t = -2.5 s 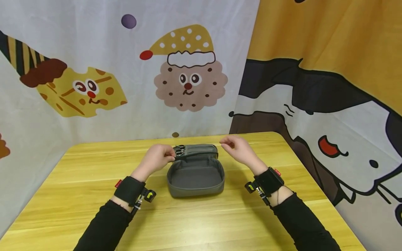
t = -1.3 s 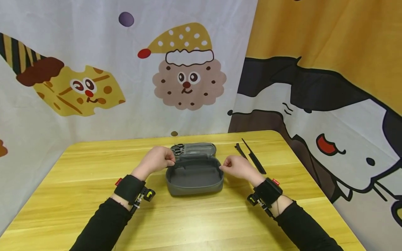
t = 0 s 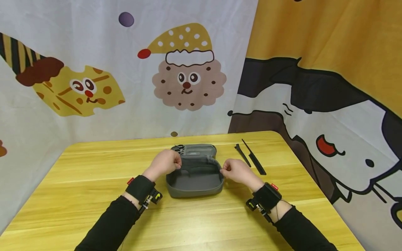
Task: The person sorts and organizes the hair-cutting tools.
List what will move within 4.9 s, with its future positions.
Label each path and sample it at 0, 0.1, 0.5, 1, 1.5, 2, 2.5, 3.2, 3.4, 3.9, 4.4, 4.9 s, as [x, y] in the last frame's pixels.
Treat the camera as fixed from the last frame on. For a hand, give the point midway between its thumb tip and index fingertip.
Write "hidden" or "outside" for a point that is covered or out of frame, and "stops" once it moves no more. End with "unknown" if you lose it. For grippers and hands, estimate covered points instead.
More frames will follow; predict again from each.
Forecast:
black handled comb: [197, 167] [197, 167] [198, 167] [198, 170] [199, 170] [194, 168] [189, 169] [184, 169] [181, 170] [177, 169] stops
left hand: [181, 166] [181, 167] [181, 168] [182, 169] [183, 169] [178, 159] [164, 167] [167, 173] [168, 173] [166, 175] [162, 176] [162, 175]
right hand: [224, 173] [224, 173] [225, 173] [225, 173] [225, 173] [220, 165] [205, 162] [188, 166] [186, 168] [184, 173] stops

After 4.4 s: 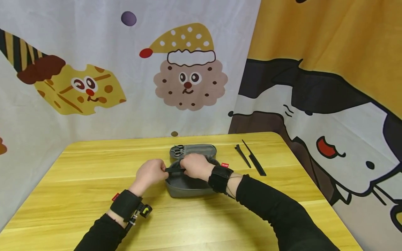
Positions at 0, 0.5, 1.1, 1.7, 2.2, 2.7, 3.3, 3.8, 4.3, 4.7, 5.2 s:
black handled comb: [177, 169] [176, 168] [175, 169] [174, 170] [174, 169] [174, 169] [171, 170] [171, 170] [172, 175] [174, 175] [190, 171]
right hand: [186, 173] [185, 174] [183, 173] [183, 173] [184, 173] [184, 173] [176, 174] [175, 174] [176, 174] [177, 174] [183, 166]

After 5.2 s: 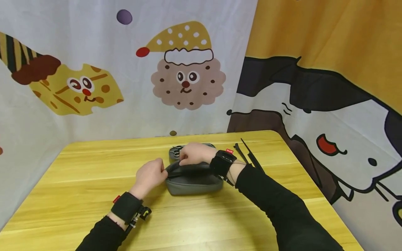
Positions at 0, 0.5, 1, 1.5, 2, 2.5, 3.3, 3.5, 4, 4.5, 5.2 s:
black handled comb: [188, 170] [191, 170] [192, 174] [192, 174] [193, 173] [195, 173] [197, 172] [197, 172] [198, 173] [198, 178] [199, 180]
left hand: [163, 173] [165, 175] [166, 175] [168, 170] [175, 161] [185, 166] [185, 173] [185, 173] [187, 172] [187, 176] [187, 178]
right hand: [181, 166] [183, 157] [199, 149] [218, 146] [232, 146] [233, 154] [223, 167] stops

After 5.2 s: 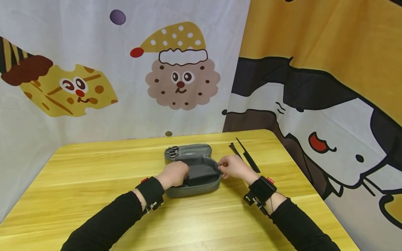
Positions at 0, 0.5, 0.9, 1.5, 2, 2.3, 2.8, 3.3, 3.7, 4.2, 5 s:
left hand: [183, 178] [186, 180] [185, 173] [170, 162] [161, 158] [154, 157] [151, 155] [152, 152] [152, 150] [153, 151] [164, 149]
right hand: [219, 168] [220, 164] [224, 161] [240, 154] [248, 152] [251, 155] [250, 152] [247, 151] [247, 150] [249, 151] [252, 145]

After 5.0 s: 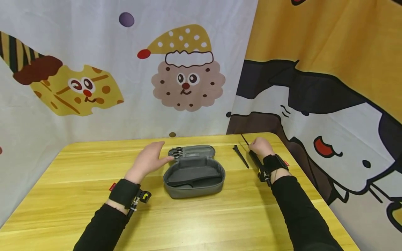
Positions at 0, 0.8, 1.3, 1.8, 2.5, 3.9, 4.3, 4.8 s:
black rat-tail comb: [252, 153] [230, 146] [214, 153] [206, 158] [200, 164] [197, 167] stops
left hand: [169, 150] [190, 149] [195, 147] [195, 150] [193, 159] [181, 167] [183, 169] [182, 170]
right hand: [256, 148] [227, 139] [208, 148] [200, 154] [197, 160] [221, 160] [222, 166] [223, 170]

